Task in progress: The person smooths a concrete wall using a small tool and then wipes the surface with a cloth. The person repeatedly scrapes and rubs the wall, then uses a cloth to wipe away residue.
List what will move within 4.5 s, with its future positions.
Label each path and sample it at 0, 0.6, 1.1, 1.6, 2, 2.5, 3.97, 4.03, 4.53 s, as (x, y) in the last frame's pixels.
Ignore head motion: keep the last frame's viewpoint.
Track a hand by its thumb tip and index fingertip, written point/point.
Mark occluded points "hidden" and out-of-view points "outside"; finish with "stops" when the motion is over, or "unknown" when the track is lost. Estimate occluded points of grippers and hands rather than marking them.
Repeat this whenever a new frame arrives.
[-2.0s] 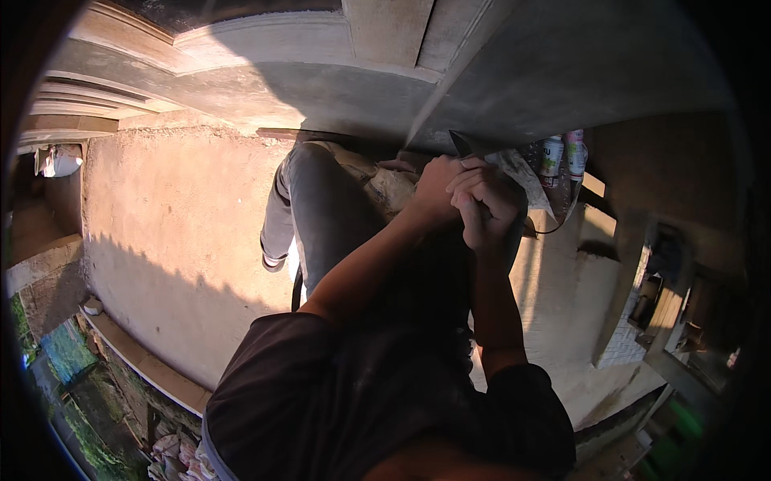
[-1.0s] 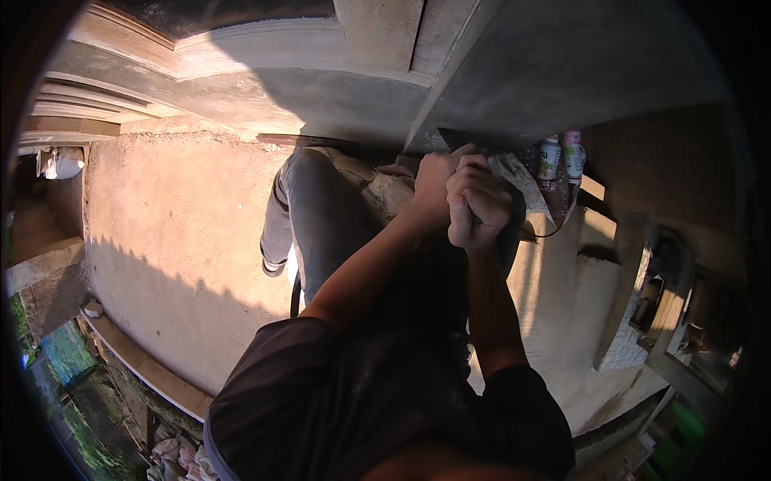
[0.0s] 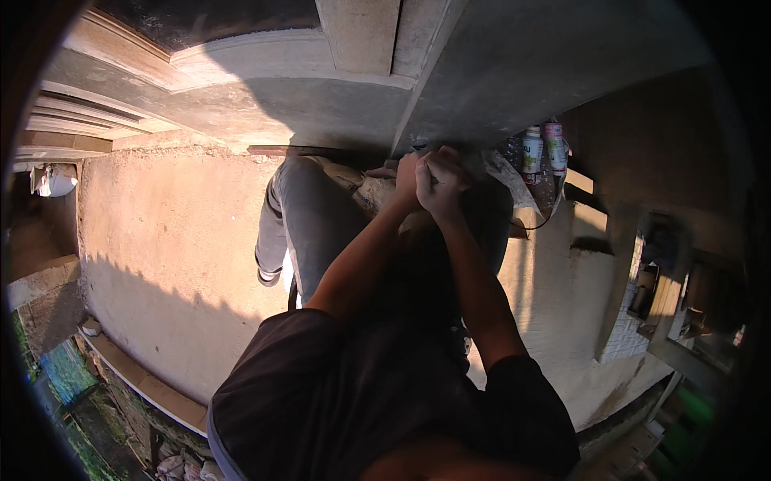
metal scraper with gray handle: (430, 159) (439, 156) (438, 153) (437, 157) (452, 181) (457, 163) (439, 174) stops
left hand: (456, 152)/(449, 153) (461, 168)/(449, 170) (454, 165)/(444, 171) (451, 176)/(445, 171) (451, 203)/(459, 172) (411, 152)/(414, 151) (441, 155)/(449, 164) (440, 155)/(448, 166) (434, 158)/(440, 169)
right hand: (425, 164)/(431, 178) (431, 179)/(433, 189) (428, 184)/(430, 194) (427, 173)/(425, 181) (464, 204)/(457, 189) (466, 161)/(447, 159) (443, 166)/(440, 165) (442, 166)/(440, 166) (437, 164)/(433, 167)

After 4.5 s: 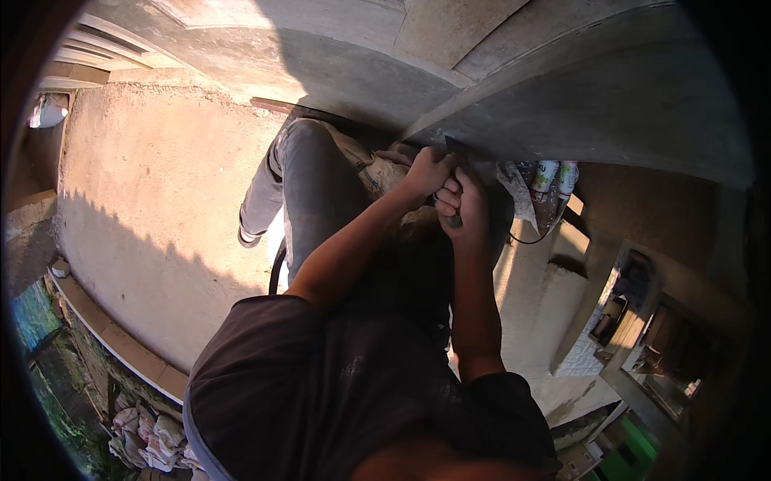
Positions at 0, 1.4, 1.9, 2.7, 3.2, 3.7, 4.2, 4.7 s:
metal scraper with gray handle: (453, 172) (459, 176) (459, 170) (427, 171) (456, 170) (441, 154) (468, 173) (481, 199)
left hand: (452, 154)/(455, 165) (456, 158)/(451, 166) (405, 120)/(414, 139) (402, 121)/(408, 132) (411, 122)/(412, 133) (404, 120)/(406, 135) stops
right hand: (456, 162)/(451, 164) (458, 175)/(457, 184) (463, 167)/(456, 164) (436, 163)/(428, 164) (464, 167)/(456, 170) (445, 146)/(441, 148) (475, 165)/(465, 169) (490, 187)/(482, 192)

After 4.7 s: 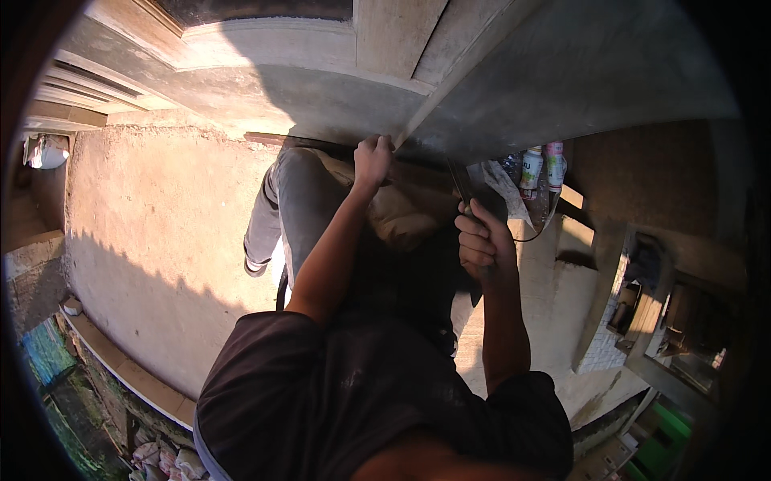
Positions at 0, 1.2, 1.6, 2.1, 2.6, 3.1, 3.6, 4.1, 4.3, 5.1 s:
metal scraper with gray handle: (465, 201) hidden hidden hidden hidden hidden hidden hidden hidden (423, 198)
sandpaper sheet with blue and white backing: hidden (401, 189) (391, 186) (405, 202) (574, 126) (529, 109) (571, 108) (582, 106) (478, 150) (588, 96)
left hand: (385, 137)/(390, 151) (392, 164)/(394, 167) (381, 162)/(379, 167) (404, 186)/(401, 182) (393, 207)/(397, 202) (409, 199)/(412, 188) (407, 208)/(415, 197) (408, 185)/(412, 169) (423, 125)/(424, 97) (460, 74)/(461, 23)
right hand: (473, 188)/(464, 193) (410, 208)/(408, 193) (405, 220)/(403, 199) (419, 202)/(420, 201) (526, 118)/(557, 111) (466, 112)/(490, 94) (491, 104)/(530, 92) (500, 102)/(543, 91) (443, 140)/(471, 122) (497, 95)/(536, 78)

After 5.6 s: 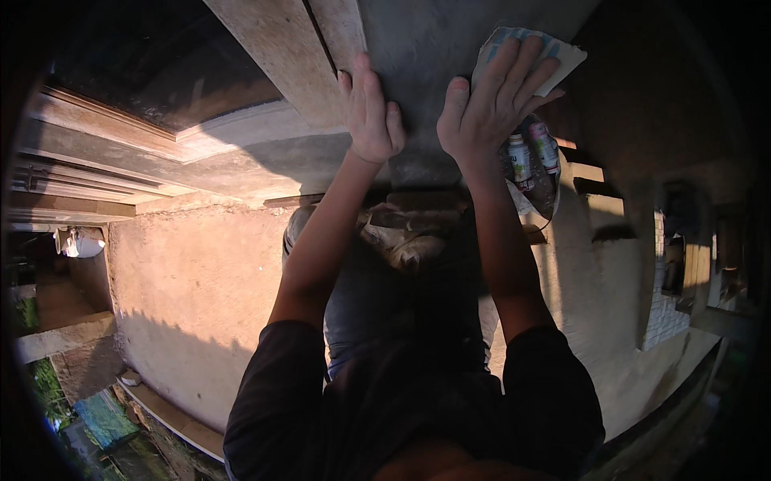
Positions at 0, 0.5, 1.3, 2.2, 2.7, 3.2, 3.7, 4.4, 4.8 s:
sandpaper sheet with blue and white backing: (525, 64) (516, 75) (470, 146) (438, 65) outside (430, 7) outside outside hidden
right hand: (448, 101)/(481, 68) (445, 113)/(480, 81) (428, 152)/(455, 122) (401, 100)/(413, 42) (456, 48)/outside (413, 61)/(381, 9) (464, 4)/outside outside unknown

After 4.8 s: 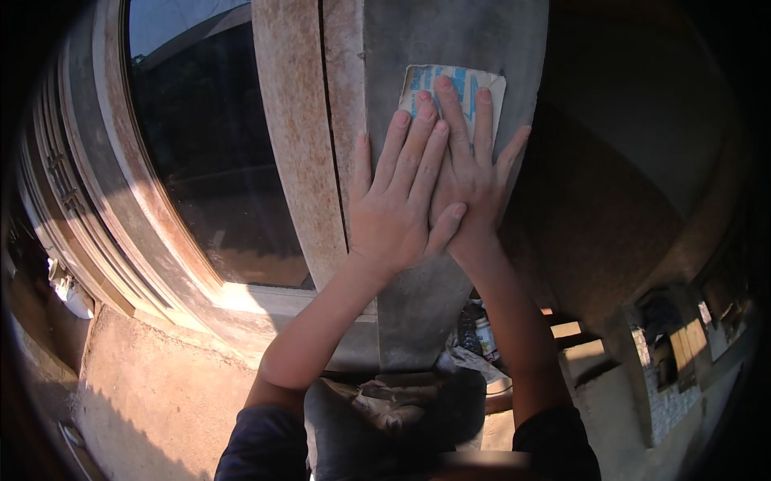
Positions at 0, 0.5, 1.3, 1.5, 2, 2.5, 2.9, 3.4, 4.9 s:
sandpaper sheet with blue and white backing: (453, 105) (452, 110) (414, 290) (422, 242) (412, 282) (401, 280) (389, 278) (396, 254) (382, 308)
left hand: (451, 206)/(420, 139) (454, 218)/(426, 148) (429, 337)/(401, 289) (433, 304)/(407, 252) (420, 325)/(397, 282) (411, 319)/(374, 279) (405, 318)/(371, 271) (390, 262)/(361, 234) (388, 317)/(379, 281)
right hand: (423, 161)/(428, 116) (419, 169)/(427, 126) (385, 308)/(387, 277) (389, 276)/(394, 241) (386, 301)/(385, 273) (373, 300)/(369, 270) (368, 301)/(364, 270) (367, 304)/(374, 268) (450, 273)/(485, 241)

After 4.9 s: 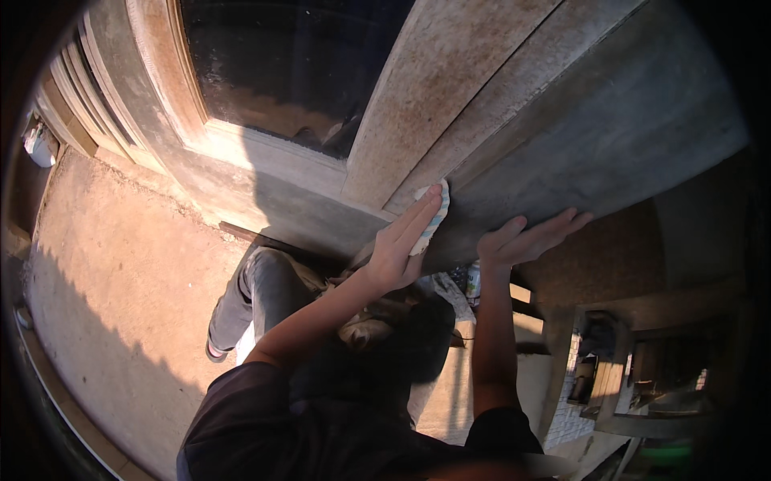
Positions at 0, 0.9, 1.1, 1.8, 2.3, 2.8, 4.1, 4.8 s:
sandpaper sheet with blue and white backing: (431, 216) (461, 205) (432, 221) (461, 195) (433, 208) (406, 222) (392, 239) (395, 239)
left hand: (429, 229)/(448, 184) (450, 216)/(466, 173) (426, 234)/(441, 193) (449, 229)/(454, 182) (438, 235)/(436, 196) (413, 243)/(415, 208) (387, 255)/(394, 222) (392, 250)/(395, 232)

